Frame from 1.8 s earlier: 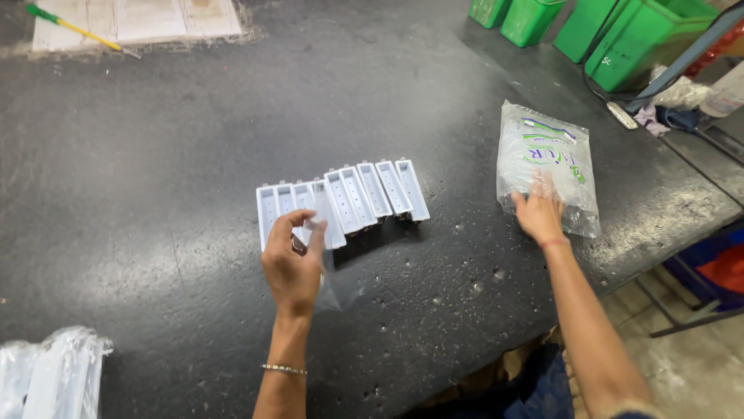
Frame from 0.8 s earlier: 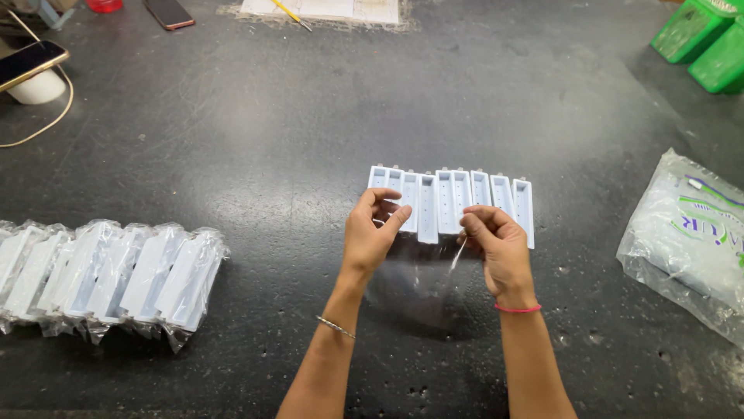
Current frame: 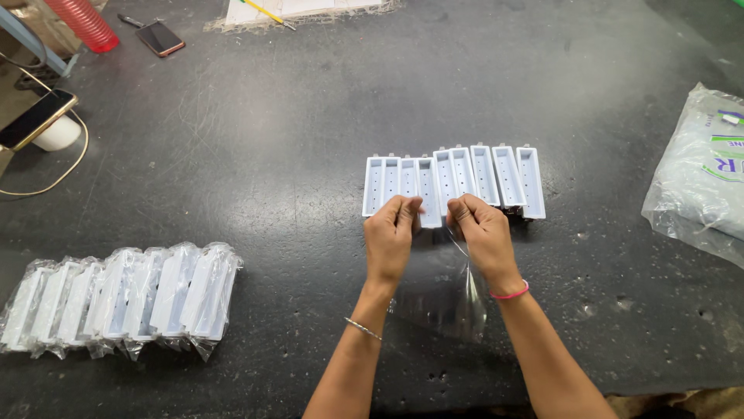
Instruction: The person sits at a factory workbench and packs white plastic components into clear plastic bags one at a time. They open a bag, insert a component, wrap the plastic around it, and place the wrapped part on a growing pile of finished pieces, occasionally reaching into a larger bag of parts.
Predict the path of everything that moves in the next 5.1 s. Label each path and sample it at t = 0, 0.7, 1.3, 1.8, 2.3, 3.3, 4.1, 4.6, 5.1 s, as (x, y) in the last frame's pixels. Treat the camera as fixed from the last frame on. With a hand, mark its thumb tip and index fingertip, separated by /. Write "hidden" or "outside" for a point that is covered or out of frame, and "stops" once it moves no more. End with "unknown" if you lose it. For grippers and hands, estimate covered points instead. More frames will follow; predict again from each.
small clear plastic bag: (439, 282) (451, 289) (460, 280) (451, 291) (424, 300) (527, 213) (406, 221) (366, 223) (331, 222)
left hand: (415, 202)/(419, 214) (421, 207)/(425, 221) (426, 212)/(434, 216) (397, 195)/(397, 217) (413, 210)/(421, 224) (496, 262)/(485, 281) (361, 195)/(359, 190) (412, 238)/(384, 188) (337, 213)/(337, 185)
right hand: (449, 202)/(446, 219) (450, 204)/(447, 219) (458, 203)/(453, 215) (447, 207)/(444, 227) (445, 238)/(438, 240) (504, 188)/(516, 166) (412, 267)/(425, 187) (401, 272)/(403, 204) (444, 231)/(450, 209)

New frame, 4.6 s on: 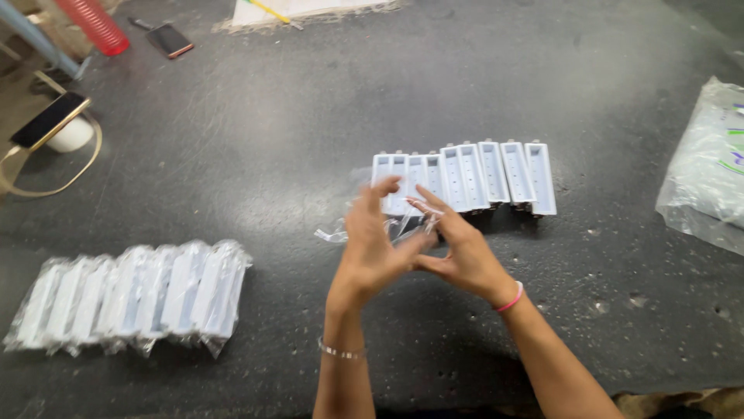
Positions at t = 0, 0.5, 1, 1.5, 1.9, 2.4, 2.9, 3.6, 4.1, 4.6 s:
small clear plastic bag: (374, 216) (339, 217) (329, 215) (328, 216) (359, 205) (418, 177) (411, 175) (383, 183) (386, 191) (434, 187)
white rectangular plastic component: (453, 178) (453, 178) (453, 189) (428, 213) (414, 223) (402, 191) (410, 179) (378, 189) (380, 206) (439, 204)
left hand: (421, 231)/(392, 181) (344, 208)/(344, 180) (341, 189)/(339, 175) (348, 188)/(345, 175) (408, 199)/(412, 189) (464, 217)/(463, 192) (398, 188)/(401, 166) (421, 201)/(418, 187) (422, 202)/(417, 181) (434, 228)/(430, 172)
right hand: (410, 265)/(412, 198) (452, 225)/(458, 202) (460, 220)/(468, 211) (473, 211)/(471, 205) (432, 230)/(432, 228) (453, 218)/(445, 212) (437, 227)/(440, 223) (441, 220)/(435, 198) (431, 233)/(420, 205) (481, 195)/(463, 185)

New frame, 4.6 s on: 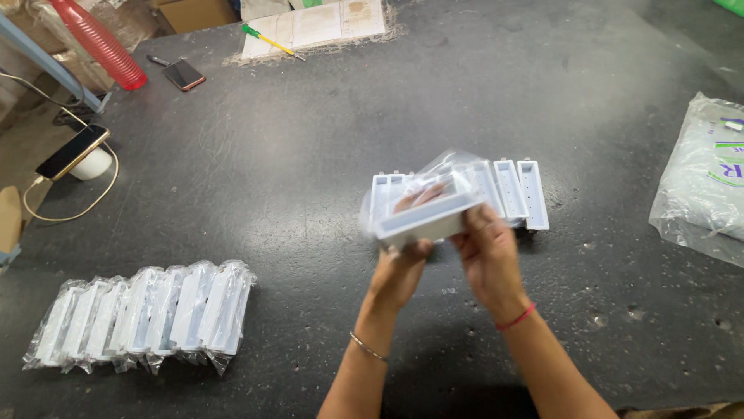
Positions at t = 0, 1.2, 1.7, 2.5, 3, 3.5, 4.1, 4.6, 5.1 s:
small clear plastic bag: (428, 204) (412, 269) (419, 263) (423, 263) (465, 198) (439, 194) (424, 220) (432, 232) (422, 214)
white rectangular plastic component: (430, 220) (412, 271) (428, 260) (423, 263) (468, 216) (433, 219) (408, 232) (417, 235) (433, 221)
left hand: (426, 244)/(423, 190) (397, 216)/(401, 215) (408, 247)/(391, 225) (429, 245)/(407, 220) (387, 225)/(383, 219) (413, 222)/(407, 203) (385, 224)/(375, 202) (400, 223)/(395, 207) (400, 243)/(398, 237)
right hand: (474, 211)/(456, 202) (420, 261)/(410, 228) (432, 244)/(429, 221) (437, 240)/(433, 220) (491, 193)/(488, 189) (491, 200)/(476, 195) (496, 203)/(488, 201) (443, 264)/(439, 245) (445, 237)/(440, 225)

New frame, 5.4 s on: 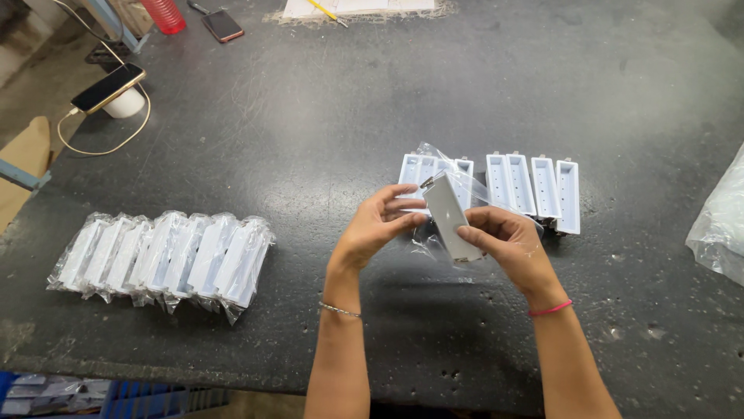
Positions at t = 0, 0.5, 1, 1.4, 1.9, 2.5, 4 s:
small clear plastic bag: (449, 209) (456, 207) (443, 182) (475, 179) (423, 260) (420, 253) (434, 262)
white rectangular plastic component: (451, 218) (442, 208) (434, 197) (464, 202) (428, 263) (428, 259) (434, 264)
left hand: (424, 220)/(418, 193) (450, 229)/(445, 206) (445, 205)/(440, 188) (436, 206)/(428, 173) (430, 214)/(429, 213) (412, 194)/(409, 194) (448, 229)/(444, 208)
right hand: (464, 232)/(458, 219) (489, 214)/(474, 204) (453, 222)/(462, 202) (489, 204)/(489, 194) (447, 252)/(438, 232) (447, 248)/(440, 227) (457, 245)/(446, 223)

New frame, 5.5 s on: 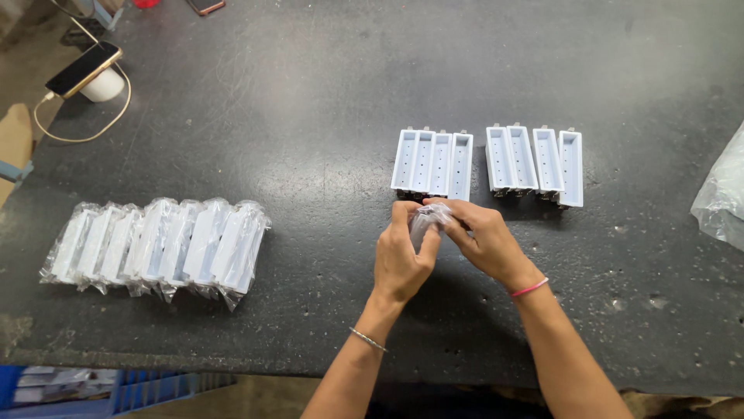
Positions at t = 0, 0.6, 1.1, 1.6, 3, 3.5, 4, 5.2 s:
small clear plastic bag: (427, 226) (427, 227) (422, 229) (425, 237) (430, 235) (265, 265) (250, 258) (274, 248)
white rectangular plastic component: (425, 229) (426, 230) (421, 231) (424, 239) (430, 234) (263, 267) (254, 259) (272, 248)
left hand: (435, 224)/(420, 210) (428, 223)/(419, 212) (427, 223)/(414, 223) (430, 237)/(418, 224) (434, 227)/(422, 210) (300, 204)/(286, 200) (289, 206)/(283, 192) (405, 190)/(394, 174)
right hand: (441, 219)/(432, 200) (436, 223)/(428, 207) (434, 226)/(424, 216) (448, 238)/(428, 224) (450, 238)/(438, 218) (455, 208)/(443, 198) (519, 163)/(512, 159) outside

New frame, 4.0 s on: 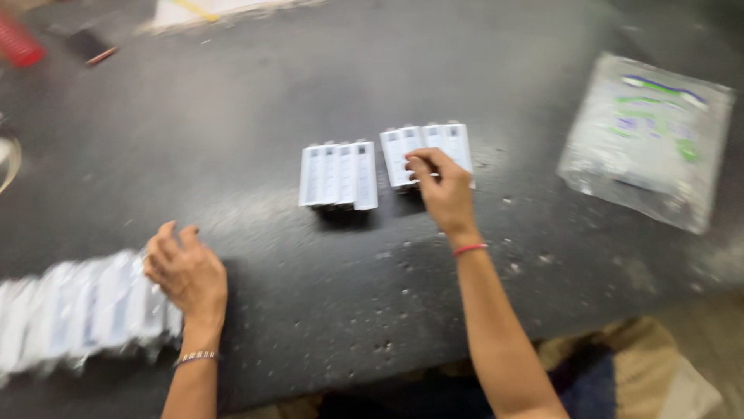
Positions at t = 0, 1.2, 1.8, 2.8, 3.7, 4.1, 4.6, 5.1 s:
small clear plastic bag: (170, 305) (191, 289) stops
white rectangular plastic component: (170, 305) (190, 290) stops
small clear plastic bag: hidden hidden (410, 286) (379, 277) (389, 276) (385, 284) (384, 277) (380, 269)
left hand: (210, 243)/(200, 230) (317, 204)/(303, 191) (392, 227)/(398, 208) (349, 204)/(347, 206) (360, 210)/(361, 209) (372, 218)/(372, 205) (364, 214)/(373, 222) (315, 195)/(326, 225)
right hand: (412, 160)/(408, 157) (631, 182)/(634, 178) (402, 210)/(395, 216) (387, 213)/(386, 209) (379, 216)/(382, 213) (386, 206)/(389, 215) (391, 208)/(390, 219) (423, 187)/(418, 216)

